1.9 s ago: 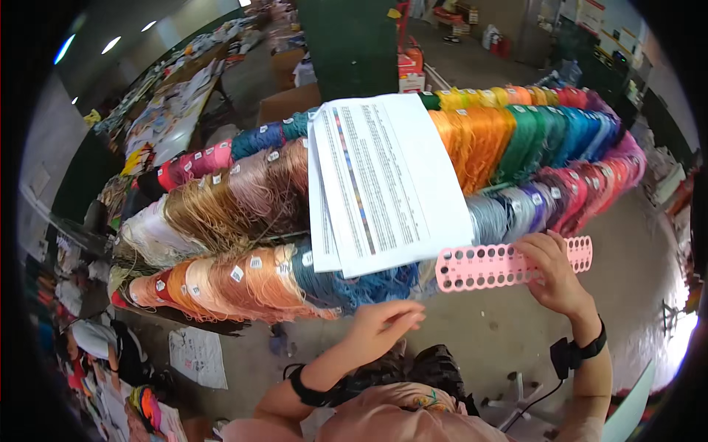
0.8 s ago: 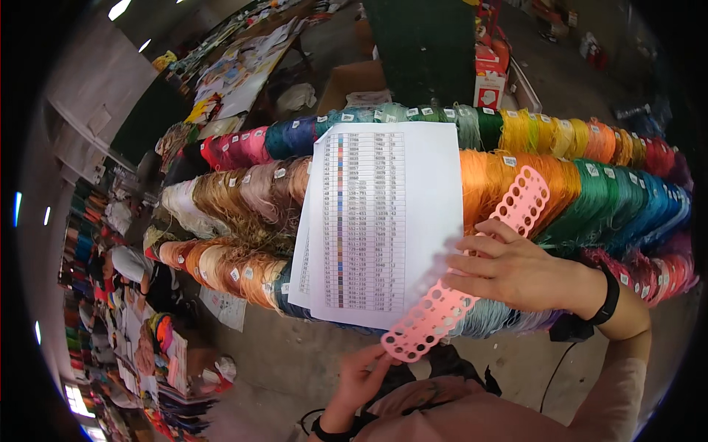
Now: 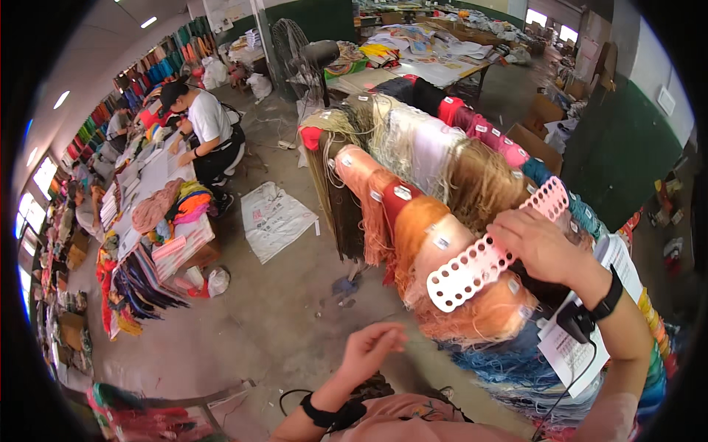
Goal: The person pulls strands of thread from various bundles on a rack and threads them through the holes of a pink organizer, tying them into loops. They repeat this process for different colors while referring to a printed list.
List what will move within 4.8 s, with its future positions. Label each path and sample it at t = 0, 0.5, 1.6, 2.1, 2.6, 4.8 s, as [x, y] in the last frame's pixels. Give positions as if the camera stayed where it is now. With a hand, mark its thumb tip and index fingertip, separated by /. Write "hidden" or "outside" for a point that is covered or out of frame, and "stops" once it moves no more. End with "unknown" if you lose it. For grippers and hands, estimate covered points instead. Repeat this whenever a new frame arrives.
pink perforated thread organizer: [498, 248] [482, 230] [415, 182] stops
left hand: [396, 337]/[406, 331] [341, 258]/[350, 256] [303, 134]/[308, 126] [310, 141]/[313, 130] [315, 141]/[318, 137] [86, 221]/[89, 221]
right hand: [518, 251]/[498, 232] [496, 225]/[475, 203] [334, 111]/[333, 113] [331, 115]/[336, 116] [356, 91]/[358, 91] [270, 139]/[279, 141]

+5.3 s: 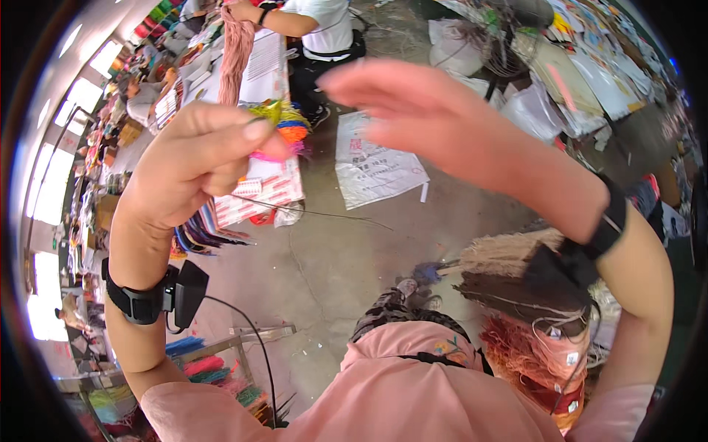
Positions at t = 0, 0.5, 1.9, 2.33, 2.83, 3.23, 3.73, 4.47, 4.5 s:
bunch of dark gray thread strands: [271, 206] [357, 100] hidden [375, 189] [403, 234] hidden hidden [457, 146] [459, 146]
left hand: [258, 121]/[273, 155] [313, 83]/[326, 110] [244, 50]/[252, 46] [330, 75]/[329, 82] [364, 79]/[359, 86] [302, 16]/[302, 19] [411, 205]/[409, 205] [419, 118]/[421, 121] [418, 114]/[420, 115]
right hand: [378, 135]/[344, 94] [380, 108]/[376, 126] [445, 284]/[432, 291] [481, 374]/[475, 376] outside outside [463, 222]/[450, 222] [488, 175]/[477, 181] [490, 176]/[479, 182]

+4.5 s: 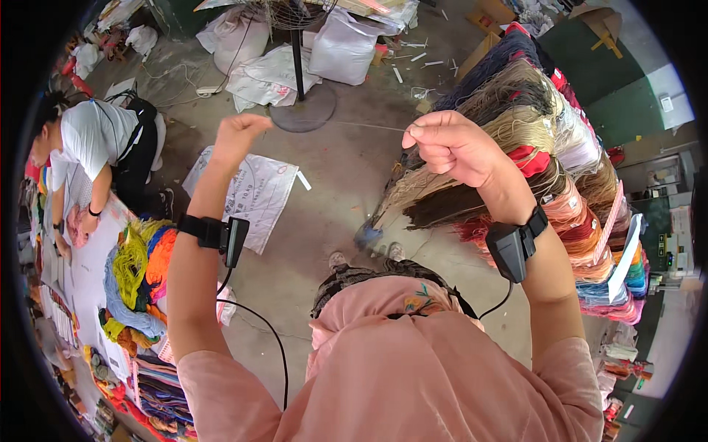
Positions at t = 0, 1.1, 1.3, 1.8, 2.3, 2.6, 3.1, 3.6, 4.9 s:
bunch of dark gray thread strands: [343, 123] [376, 105] [384, 105] [402, 108] [492, 67] [459, 134] [451, 148] [443, 159] [467, 168]
left hand: [266, 124]/[268, 124] [215, 177]/[213, 180] [219, 183]/[217, 185] [229, 191]/[225, 191] [463, 179]/[465, 162] [422, 150]/[436, 159] [374, 200]/[375, 187] [377, 150]/[377, 161] [479, 101]/[482, 100]
right hand: [415, 130]/[407, 144] [529, 65]/[518, 83] [550, 63]/[539, 78] [592, 65]/[585, 81] [535, 61]/[524, 78] [522, 54]/[508, 69] [497, 39]/[480, 50] [525, 184]/[514, 197] [477, 185]/[435, 176]

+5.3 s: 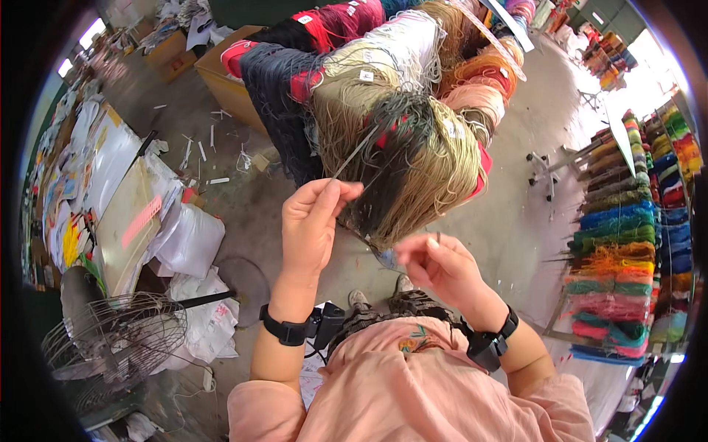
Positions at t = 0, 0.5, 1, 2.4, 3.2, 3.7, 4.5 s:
bunch of dark gray thread strands: [436, 239] [403, 209] [493, 286] [572, 313] [444, 276] [427, 268] [396, 208]
left hand: [332, 187]/[344, 178] [359, 246]/[367, 240] [380, 290]/[382, 278] [559, 316]/[568, 306] [342, 179]/[341, 171] [363, 172]/[359, 167] [356, 225]/[367, 221]
right hand: [435, 239]/[401, 243] [401, 211]/[360, 195] [539, 272]/[531, 281] [578, 324]/[571, 326] [475, 276]/[462, 286] [459, 275]/[448, 282] [387, 208]/[378, 215]

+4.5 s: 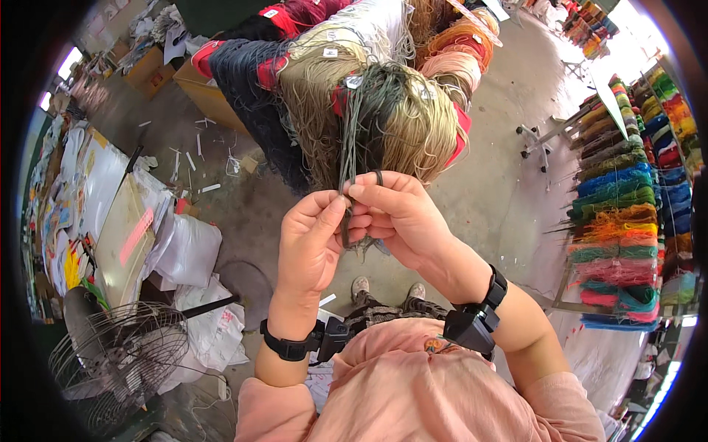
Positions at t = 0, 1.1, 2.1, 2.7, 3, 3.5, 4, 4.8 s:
bunch of dark gray thread strands: [374, 180] [406, 189] [429, 198] [445, 191] [445, 190] [425, 210] [439, 233] [509, 274]
left hand: [334, 203]/[346, 198] [376, 177]/[390, 173] [356, 173]/[354, 165] [375, 167]/[365, 156] [388, 163]/[382, 155] [405, 247]/[405, 238] [400, 119]/[409, 88] [379, 185]/[387, 156]
right hand: [364, 181]/[356, 190] [397, 196]/[389, 203] [426, 203]/[408, 213] [443, 197]/[427, 199] [444, 196]/[428, 202] [420, 215]/[406, 216] [444, 258]/[435, 260] [527, 304]/[511, 305]

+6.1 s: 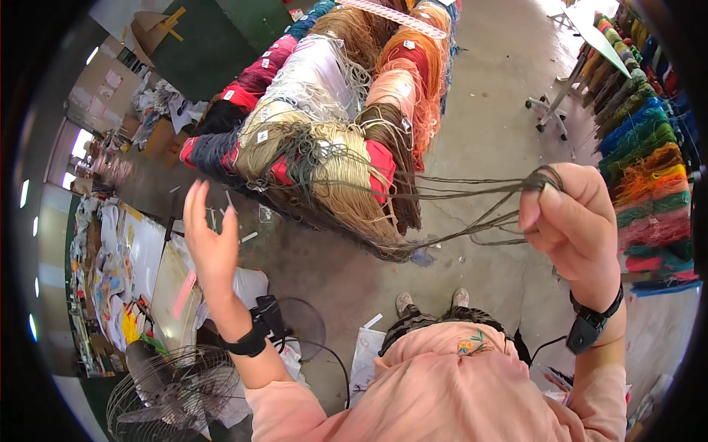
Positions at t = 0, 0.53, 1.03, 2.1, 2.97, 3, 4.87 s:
bunch of dark gray thread strands: [514, 188] [593, 234] hidden [626, 207] [597, 66] [595, 65] [552, 120]
left hand: [224, 209]/[203, 183] [307, 145]/[310, 136] [283, 145]/[288, 135] [618, 225]/[616, 224] [542, 108]/[546, 108] [541, 107]/[544, 107] [542, 133]/[551, 134]
right hand: [546, 191]/[524, 223] [678, 219]/[671, 226] unknown

